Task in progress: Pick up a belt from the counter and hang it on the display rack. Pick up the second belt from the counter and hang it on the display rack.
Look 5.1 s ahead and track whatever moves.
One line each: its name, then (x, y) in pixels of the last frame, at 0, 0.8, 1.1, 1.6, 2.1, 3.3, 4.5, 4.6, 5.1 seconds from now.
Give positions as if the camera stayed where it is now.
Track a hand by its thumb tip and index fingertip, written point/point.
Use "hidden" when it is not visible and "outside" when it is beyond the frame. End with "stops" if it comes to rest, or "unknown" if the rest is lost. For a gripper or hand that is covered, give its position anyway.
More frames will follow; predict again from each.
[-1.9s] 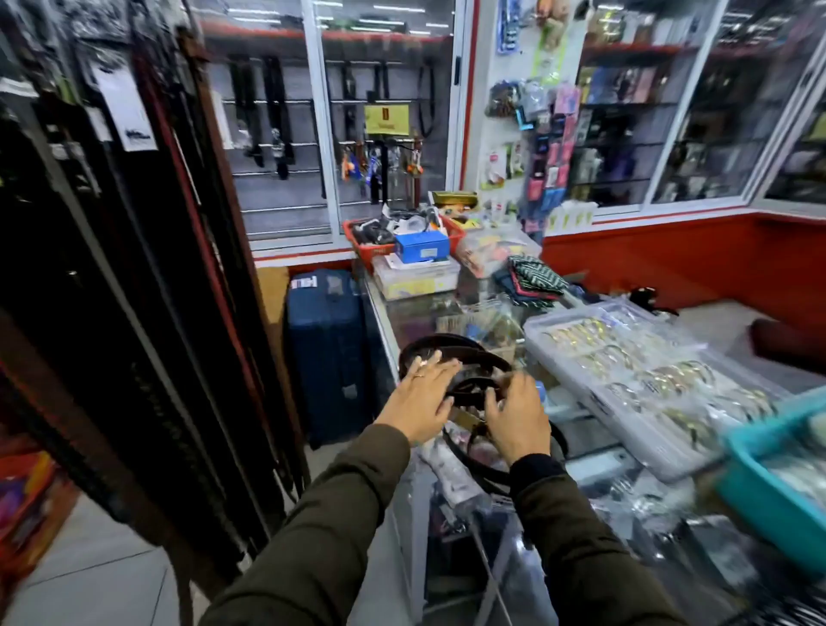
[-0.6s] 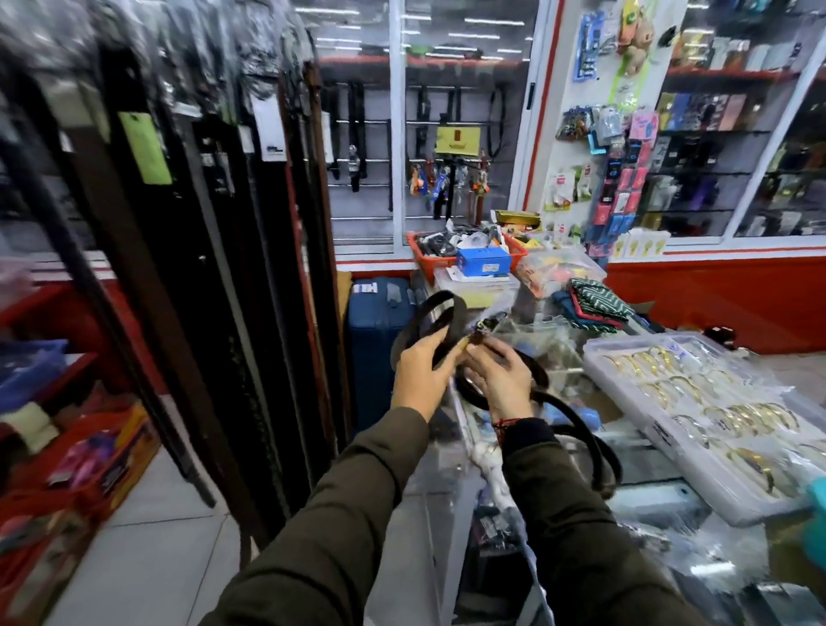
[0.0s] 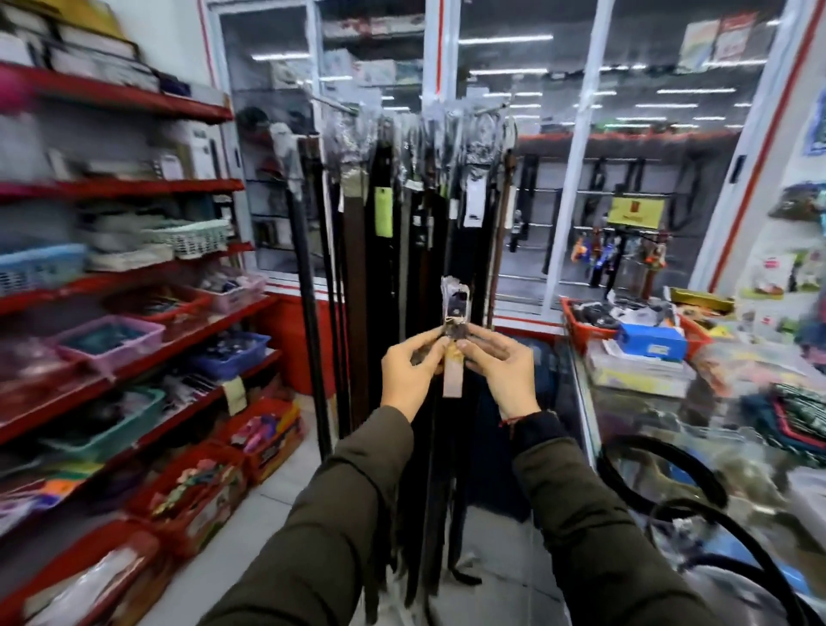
brown leather belt: (444, 432) (329, 299) (322, 297) (343, 316) (343, 316) (343, 316) (343, 316) (343, 316) hidden
dark leather belt: (729, 561) (729, 561) (729, 561) (729, 561) (729, 561) (734, 601) (420, 464) (404, 440) (332, 325)
left hand: (446, 343)/(444, 329) (300, 125)/(305, 138) (304, 125)/(312, 143) (330, 183)/(311, 156) (468, 355)/(463, 316) outside (426, 371)/(425, 357) (406, 333)/(404, 319) (312, 152)/(316, 167)
right hand: (461, 346)/(464, 328) (322, 137)/(329, 128) (328, 131)/(329, 133) (386, 189)/(386, 175) (501, 357)/(519, 330) outside (441, 364)/(441, 349) (421, 325)/(422, 311) (332, 166)/(336, 155)

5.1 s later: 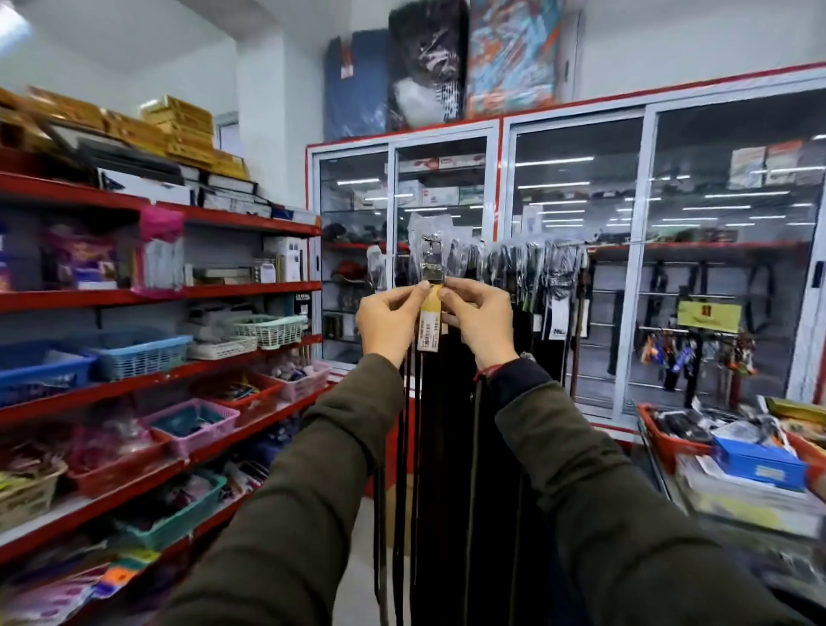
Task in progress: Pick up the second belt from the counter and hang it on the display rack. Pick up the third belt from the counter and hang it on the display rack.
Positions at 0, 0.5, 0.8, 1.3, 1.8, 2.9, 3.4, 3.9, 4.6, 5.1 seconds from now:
dark leather belt: (431, 432) (422, 406) (426, 409) (427, 428) stops
black leather belt: outside outside outside outside outside outside outside (677, 599) (597, 483) (585, 409)
left hand: (428, 284)/(426, 293) (420, 264)/(419, 276) (426, 274)/(427, 285) (492, 365)/(464, 322) (677, 553)/(665, 507) outside outside (663, 538)/(652, 529) (584, 355)/(577, 349) (596, 260)/(587, 261)
right hand: (443, 294)/(443, 284) (434, 270)/(436, 266) (441, 285)/(442, 278) (516, 363)/(524, 340) (718, 585)/(785, 611) outside outside (682, 563)/(683, 550) (610, 364)/(609, 355) (615, 269)/(605, 272)

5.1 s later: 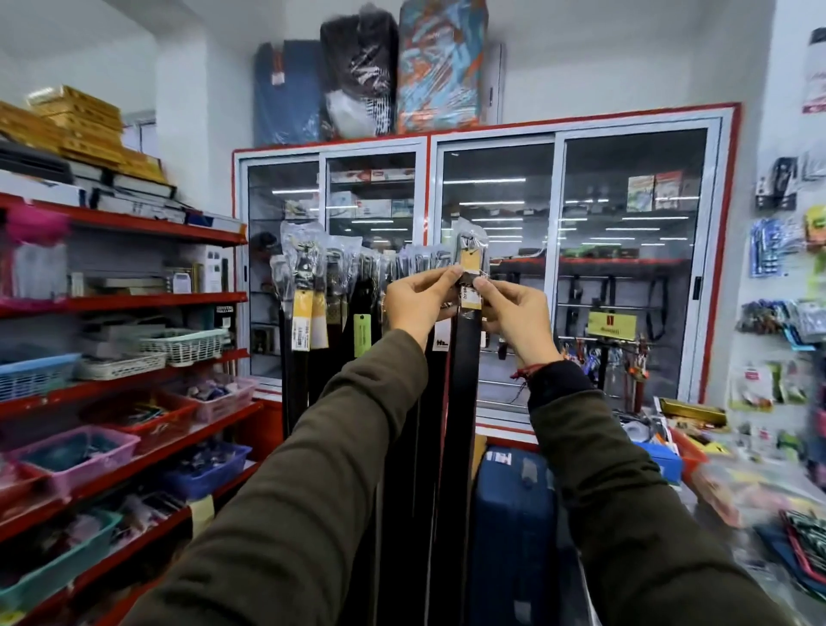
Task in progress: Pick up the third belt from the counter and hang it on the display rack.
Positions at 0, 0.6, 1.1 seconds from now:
left hand: (458, 271)/(455, 272) (453, 307)/(446, 254) (411, 304)/(403, 260)
right hand: (477, 281)/(473, 284) (462, 308)/(469, 265) (448, 311)/(455, 285)

